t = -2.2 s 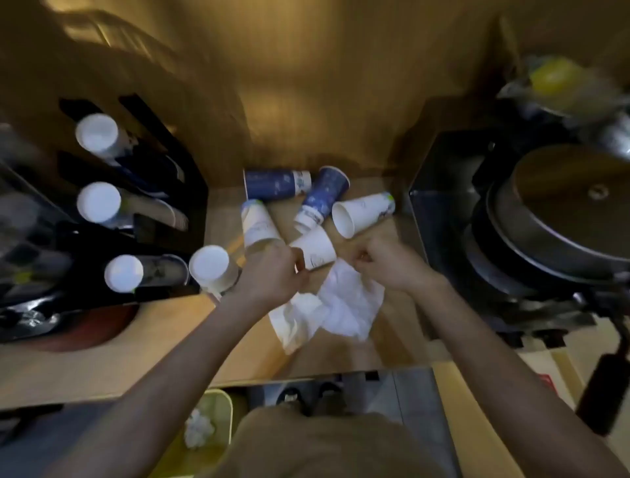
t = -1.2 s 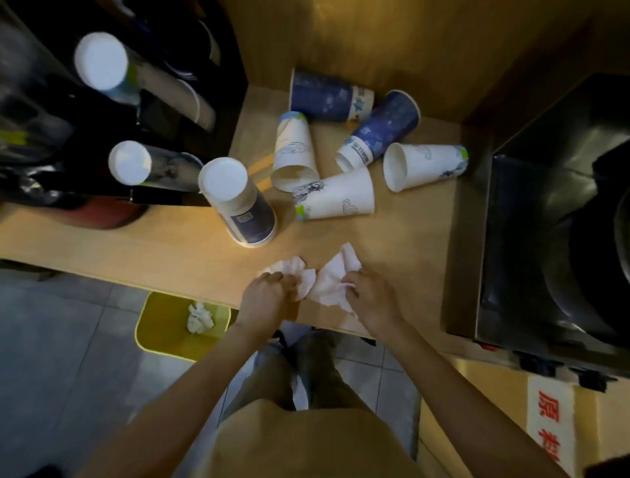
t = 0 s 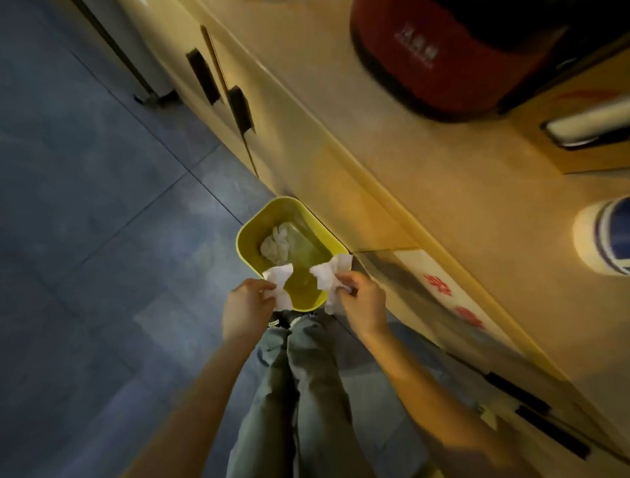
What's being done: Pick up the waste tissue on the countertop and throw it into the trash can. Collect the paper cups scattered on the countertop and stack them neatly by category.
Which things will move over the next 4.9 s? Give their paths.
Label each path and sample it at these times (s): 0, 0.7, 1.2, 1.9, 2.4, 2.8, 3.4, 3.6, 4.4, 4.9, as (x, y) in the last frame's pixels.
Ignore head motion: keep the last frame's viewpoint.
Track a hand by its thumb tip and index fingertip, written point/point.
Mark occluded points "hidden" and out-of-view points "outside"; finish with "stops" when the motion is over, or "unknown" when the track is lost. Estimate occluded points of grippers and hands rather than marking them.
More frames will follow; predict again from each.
crumpled white tissue: (279, 285) (293, 263) (291, 248) hidden hidden hidden hidden hidden hidden hidden
crumpled white tissue: (331, 279) (306, 269) (312, 261) hidden hidden hidden hidden hidden hidden hidden
left hand: (268, 295)/(269, 285) (297, 277)/(297, 273) (298, 257)/(295, 263) unknown
right hand: (339, 289)/(335, 279) (314, 264)/(314, 266) (329, 246)/(332, 252) outside outside outside outside outside outside outside

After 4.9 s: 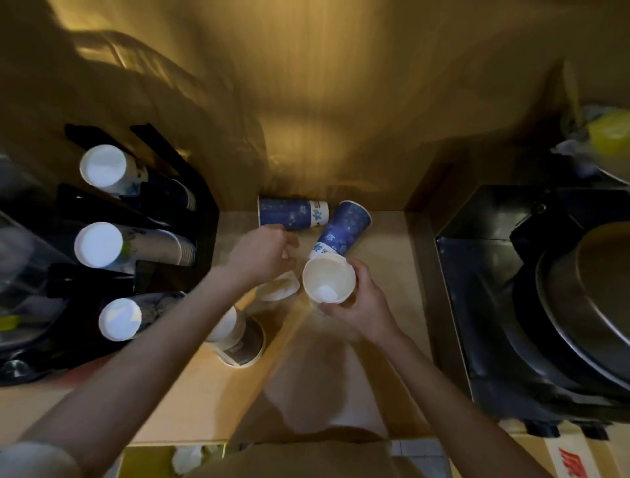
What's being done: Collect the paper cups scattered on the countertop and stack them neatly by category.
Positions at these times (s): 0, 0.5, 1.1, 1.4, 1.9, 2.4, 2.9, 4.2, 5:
white paper cup with green patch: (328, 286) (324, 286) (323, 284) (330, 292) (341, 293) (401, 294) (397, 302) (406, 293) (406, 293)
white paper cup with light blue base: (277, 283) (274, 265) (278, 225) (321, 248) (345, 285) (407, 285) (408, 284) stops
blue paper cup: (291, 213) (291, 213) (291, 213) (291, 213) (291, 213) (291, 213) (291, 213) (292, 216) (316, 268)
blue paper cup: (342, 230) (342, 230) (342, 230) (342, 230) (342, 230) (342, 230) (342, 230) (342, 239) (356, 185)
left hand: (294, 255)/(299, 241) (272, 274)/(303, 261) (285, 241)/(262, 176) (339, 280)/(310, 210) (357, 308)/(326, 251) (414, 307)/(388, 251) (412, 276)/(385, 243) (274, 237)/(266, 198) (328, 288)/(318, 232)
right hand: (317, 306)/(344, 260) (314, 303)/(339, 257) (312, 305)/(339, 259) (313, 306)/(341, 262) (334, 314)/(360, 274) (389, 314)/(426, 278) (425, 260)/(428, 246) (323, 239)/(336, 251) (333, 214)/(370, 184)

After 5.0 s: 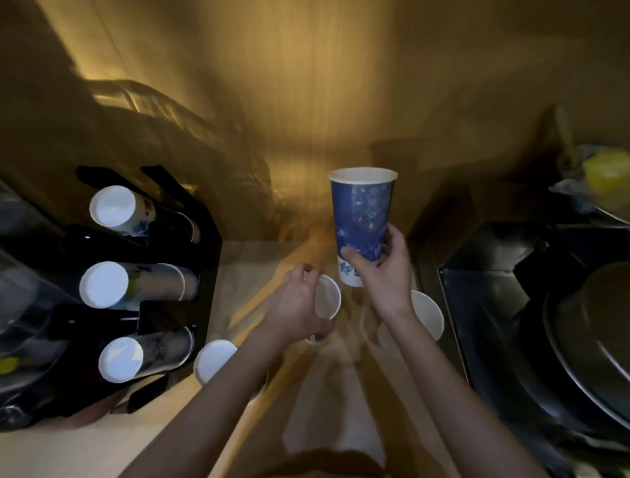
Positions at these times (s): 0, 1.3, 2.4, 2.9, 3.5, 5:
white paper cup with green patch: (413, 325) (413, 325) (411, 335) (410, 336) (416, 341) (416, 341)
blue paper cup: (321, 304) (327, 322) (355, 320) (353, 323) (341, 338) (341, 338)
blue paper cup: (361, 224) (328, 309) (356, 306) (355, 306) stops
stack of blue paper cups: (222, 365) (222, 365) (222, 365) (222, 365) (222, 365) (270, 285)
left hand: (334, 324)/(323, 266) (350, 335)/(307, 280) (371, 339)/(330, 278) (362, 342)/(330, 284) (263, 313)/(274, 299) (231, 340)/(179, 257)
right hand: (339, 252)/(374, 222) (325, 335)/(348, 285) (405, 326)/(441, 275) (404, 329)/(436, 290) (340, 310)/(343, 276) (327, 258)/(310, 265)

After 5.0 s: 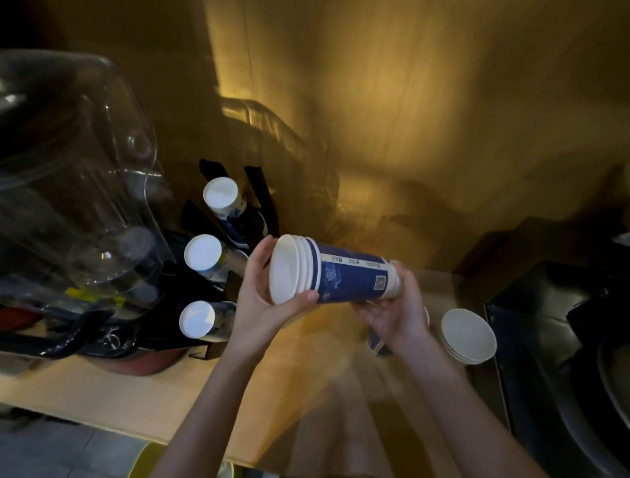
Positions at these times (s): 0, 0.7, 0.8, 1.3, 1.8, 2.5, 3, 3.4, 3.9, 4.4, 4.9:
stack of blue paper cups: (340, 274) (329, 285) (341, 290) (372, 350) (398, 358) (411, 363) (419, 374) (408, 376) (405, 379) (403, 370) (401, 383)
white paper cup with line drawing: (283, 269) (345, 242) (355, 258) (435, 283) (498, 321) (480, 339) (480, 339) (480, 339) hidden hidden hidden
white paper cup with green patch: hidden hidden hidden (396, 308) (409, 297) (437, 318) (455, 324) (554, 306) (470, 327) (479, 332) (479, 332)
left hand: (321, 298)/(278, 235) (363, 296)/(322, 224) (374, 312)/(341, 237) (408, 353)/(388, 287) (421, 338)/(401, 300) (452, 373)/(419, 300) (462, 387)/(440, 305) (432, 353)/(415, 311) (430, 357)/(405, 308) (438, 373)/(402, 295) (431, 389)/(419, 332)
right hand: (388, 263)/(370, 268) (375, 236)/(363, 234) (359, 247)/(368, 229) (457, 254)/(474, 247) (479, 311)/(536, 289) (461, 304)/(465, 294) (442, 316)/(459, 301) (577, 291)/(621, 280) (447, 331)/(495, 303) (439, 305)/(450, 283) (443, 312)/(449, 279)

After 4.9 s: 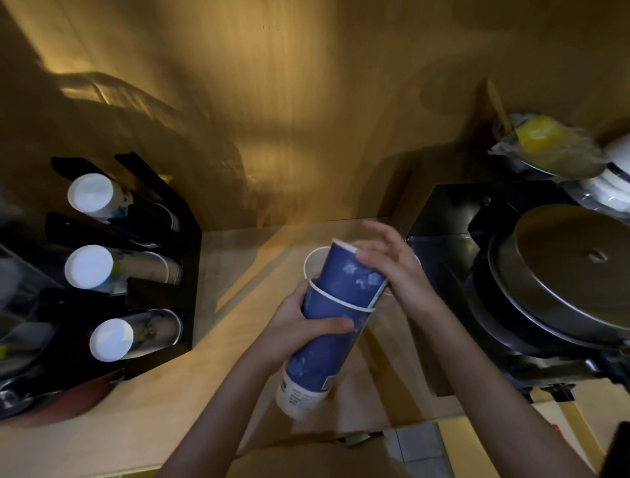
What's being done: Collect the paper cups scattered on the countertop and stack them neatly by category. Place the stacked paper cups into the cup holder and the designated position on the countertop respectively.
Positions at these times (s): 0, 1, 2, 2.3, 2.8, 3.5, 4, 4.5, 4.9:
blue paper cup: hidden (327, 291) (323, 306) (322, 309) (258, 243) (52, 124) (36, 148) (88, 185) (85, 186)
stack of blue paper cups: (327, 335) (343, 218) (322, 272) (327, 275) (286, 272) (81, 185) (52, 176) (101, 200) (101, 200)
left hand: (355, 331)/(341, 282) (365, 256)/(335, 185) (337, 305)/(307, 246) (339, 305)/(318, 253) (282, 311)/(283, 239) (60, 199)/outside (57, 171)/outside (102, 196)/(55, 161) (101, 198)/(55, 167)
right hand: (353, 257)/(356, 224) (316, 223)/(370, 146) (307, 285)/(329, 242) (333, 252)/(329, 243) (302, 240)/(269, 278) (85, 236)/(98, 148) (59, 211)/(78, 152) (93, 218)/(116, 177) (100, 216)/(104, 175)

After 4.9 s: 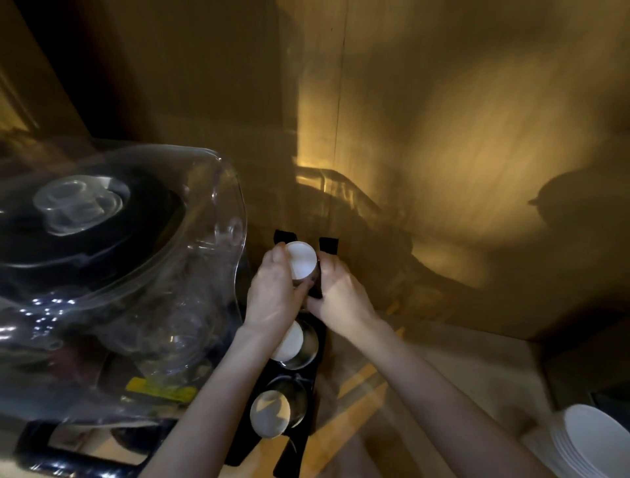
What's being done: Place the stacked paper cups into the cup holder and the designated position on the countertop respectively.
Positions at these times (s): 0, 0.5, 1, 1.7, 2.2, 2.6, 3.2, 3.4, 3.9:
white paper cup with green patch: (571, 448) (571, 448) (571, 448) (557, 414) (536, 367) (329, 378) (251, 422) (260, 416) (280, 408)
white paper cup with green patch: (598, 441) (598, 441) (598, 441) (554, 398) (516, 444) hidden hidden hidden hidden
left hand: (311, 278)/(283, 242) (421, 315)/(407, 311) (549, 450)/(564, 386) (587, 454)/(538, 370) outside/(521, 405) outside/(277, 407) (261, 475)/(228, 398) (263, 454)/(242, 390) (287, 422)/(265, 387)
right hand: (302, 292)/(312, 255) (461, 324)/(459, 324) outside (621, 456)/(604, 447) (594, 454)/(464, 389) outside/(325, 389) (256, 469)/(281, 385) (249, 459)/(274, 392) (299, 411)/(287, 407)

